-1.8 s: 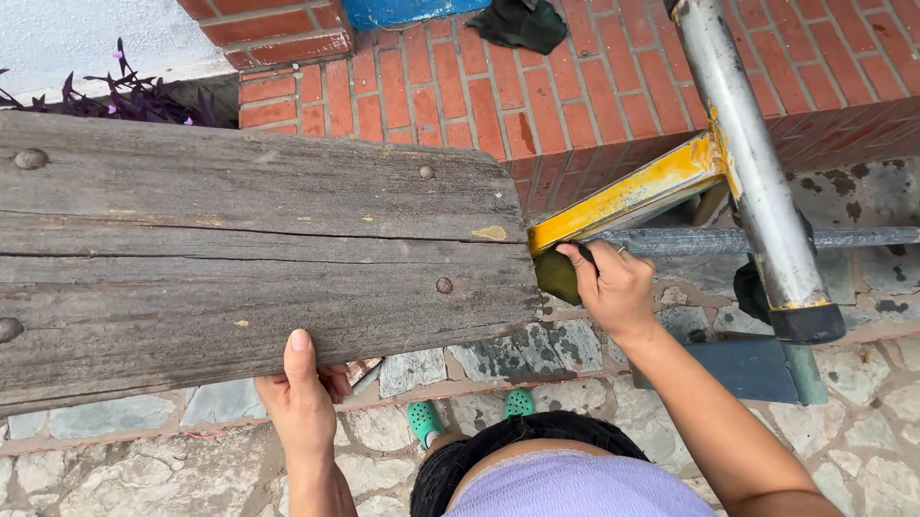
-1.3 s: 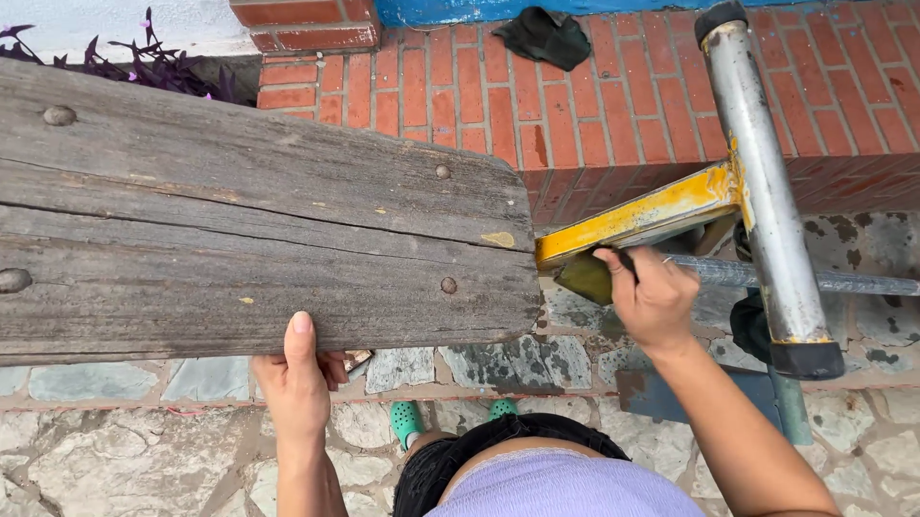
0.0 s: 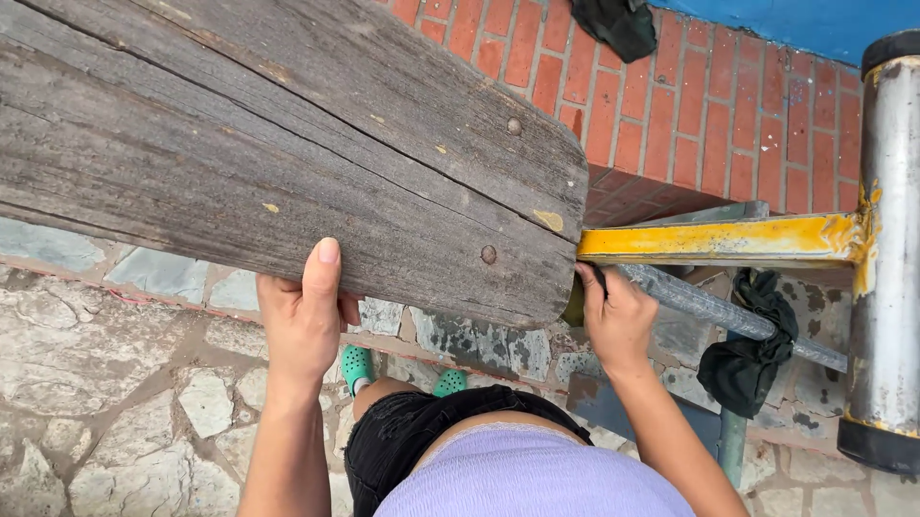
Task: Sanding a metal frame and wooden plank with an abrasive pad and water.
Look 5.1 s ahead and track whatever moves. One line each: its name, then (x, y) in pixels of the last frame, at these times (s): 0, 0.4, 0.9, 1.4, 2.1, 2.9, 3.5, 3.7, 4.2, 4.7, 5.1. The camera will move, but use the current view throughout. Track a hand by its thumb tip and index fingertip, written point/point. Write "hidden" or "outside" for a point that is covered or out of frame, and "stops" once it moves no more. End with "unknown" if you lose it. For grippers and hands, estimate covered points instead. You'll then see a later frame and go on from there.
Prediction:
dark abrasive sandpaper sheet: (576, 299) (601, 283) (581, 303) (611, 290) (704, 288) (730, 293) (622, 379) (570, 379) (477, 334) (432, 326) (397, 338)
dark green cloth rag: (747, 352) (747, 352) (747, 352) (747, 352) (747, 352) (747, 352) (747, 352) (747, 352) (747, 352) (765, 335) (760, 337)
left hand: (328, 243)/(356, 294) (337, 241)/(360, 292) (338, 244)/(361, 297) (336, 244)/(358, 291) (335, 246)/(349, 311) (338, 238)/(359, 295) (431, 339)/(424, 342) (466, 399)/(497, 347) (446, 348)/(440, 325) (419, 346)/(405, 333) (391, 373)/(388, 358)
right hand: (582, 265)/(592, 290) (628, 256)/(629, 282) (596, 266)/(594, 289) (636, 261)/(641, 298) (716, 267)/(728, 318) (804, 267)/(772, 301) (682, 363)/(651, 379) (638, 377)/(598, 362) (627, 422)/(622, 407) (777, 334)/(756, 358) (771, 336)/(767, 370)

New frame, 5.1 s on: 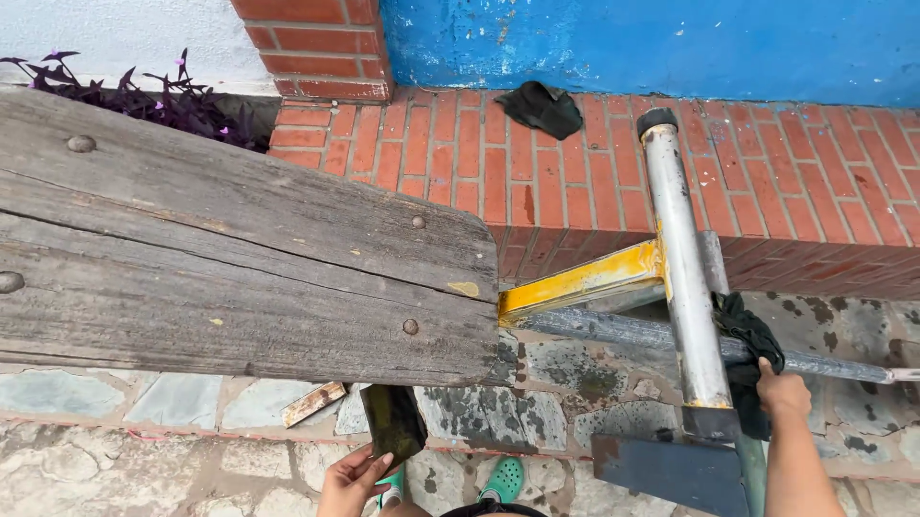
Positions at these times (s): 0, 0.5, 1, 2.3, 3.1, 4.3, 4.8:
dark abrasive sandpaper sheet: (392, 421) (385, 389) (349, 389) (338, 375) (358, 384) (520, 378) (548, 412)
dark green cloth rag: (747, 356) outside (624, 264) (529, 298) (539, 308) (741, 483) (721, 451)
left hand: (389, 457)/(387, 443) (370, 409)/(370, 397) (330, 420)/(337, 405) (326, 404)/(318, 391) (342, 406)/(339, 392) (493, 413)/(494, 396) unknown
right hand: (760, 354)/(771, 390) outside (591, 257)/(625, 237) (501, 304)/(504, 268) (532, 347)/(512, 323) (810, 514)/(798, 515) (760, 464)/(777, 471)

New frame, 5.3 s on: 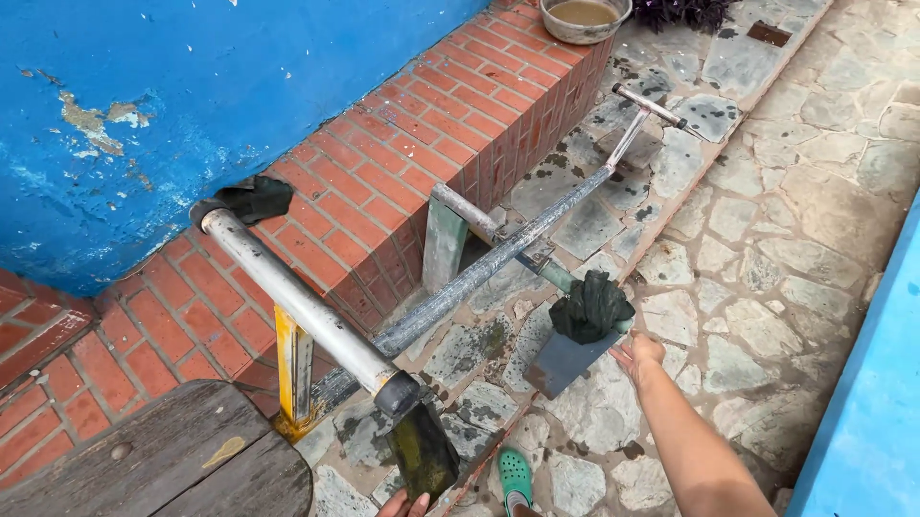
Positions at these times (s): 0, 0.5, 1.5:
dark abrasive sandpaper sheet: (492, 414) (533, 413) (865, 233)
right hand: (631, 332)/(637, 329) (764, 470)/(760, 465) (911, 251)/(893, 244)

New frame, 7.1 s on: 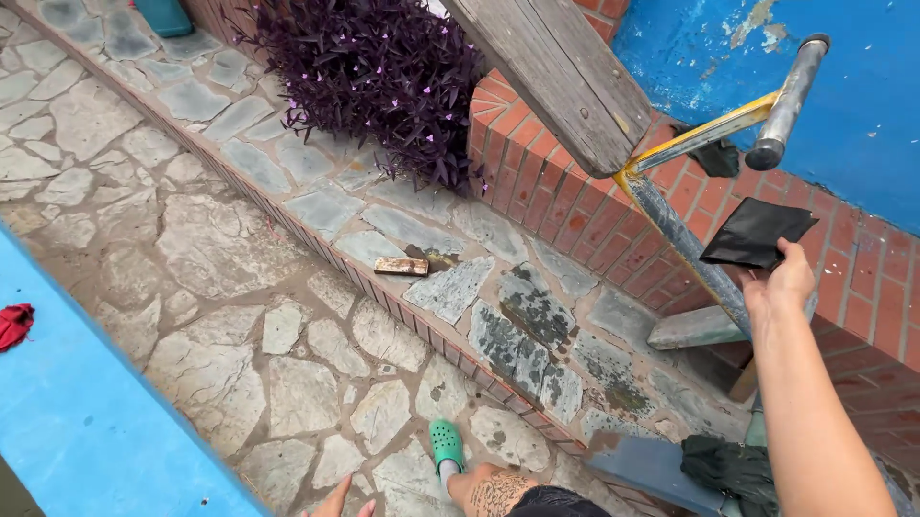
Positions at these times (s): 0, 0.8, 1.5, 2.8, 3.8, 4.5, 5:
dark abrasive sandpaper sheet: (756, 234) (705, 149) (735, 159) (754, 128) (691, 151) (696, 177) (698, 174)
left hand: (380, 496)/(351, 473) (423, 240)/(432, 229) (482, 131)/(462, 128) unknown
right hand: (782, 244)/(784, 245) (700, 162)/(705, 154) (679, 209)/(737, 127) (715, 157)/(744, 114) (677, 169)/(695, 136) (659, 201)/(663, 169) (653, 197)/(655, 168)

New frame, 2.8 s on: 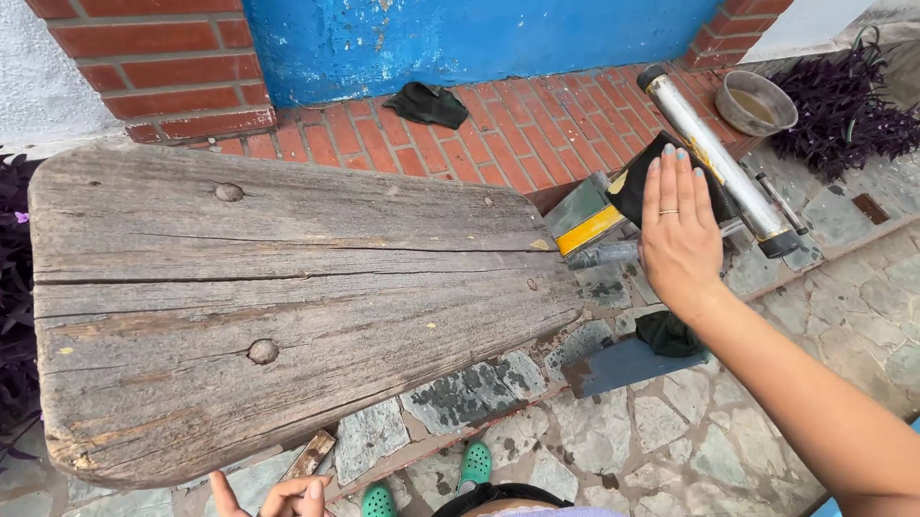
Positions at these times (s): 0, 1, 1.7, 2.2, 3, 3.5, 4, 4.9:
dark abrasive sandpaper sheet: (658, 184) (597, 219) (593, 221) (606, 226) (610, 229) (595, 223) (583, 224) (571, 229)
right hand: (643, 224)/(635, 174) (602, 243)/(586, 204) (584, 262)/(554, 230) (589, 270)/(560, 242) (589, 259)/(559, 235) (577, 263)/(552, 242) (568, 262)/(543, 238) (562, 275)/(536, 251)

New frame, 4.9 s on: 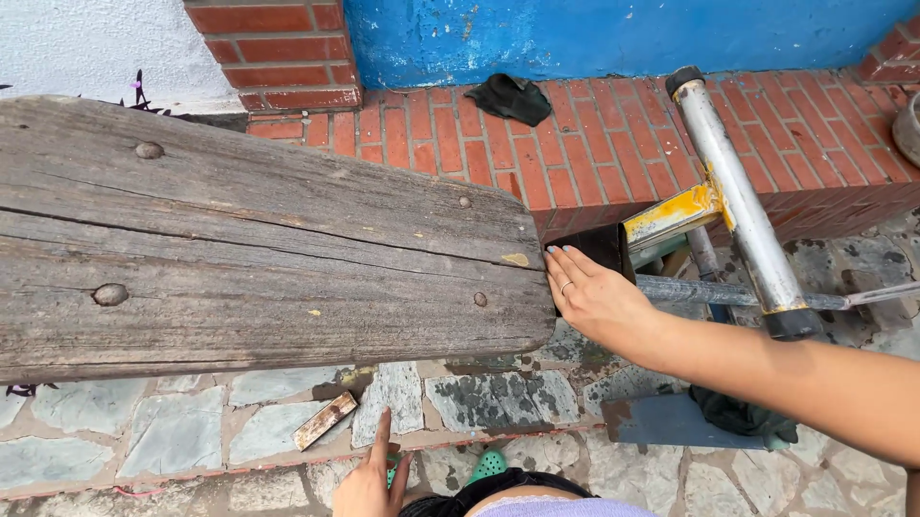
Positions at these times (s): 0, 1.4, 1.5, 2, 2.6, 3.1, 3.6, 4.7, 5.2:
dark abrasive sandpaper sheet: (592, 257) (603, 240) (610, 245) (632, 248) (629, 228) (634, 243) (616, 236) (598, 239) (608, 240)
left hand: (413, 455)/(385, 407) (406, 456)/(378, 416) (406, 459)/(378, 418) (404, 467)/(371, 426) (404, 460)/(373, 420) (393, 437)/(372, 394) (381, 409)/(359, 370) (448, 444)/(408, 418) (431, 426)/(395, 399)
right hand: (570, 304)/(548, 272) (590, 283)/(555, 257) (586, 283)/(554, 257) (608, 280)/(569, 250) (615, 263)/(575, 233) (623, 277)/(575, 247) (597, 271)/(560, 241) (572, 278)/(542, 252) (584, 282)/(552, 256)

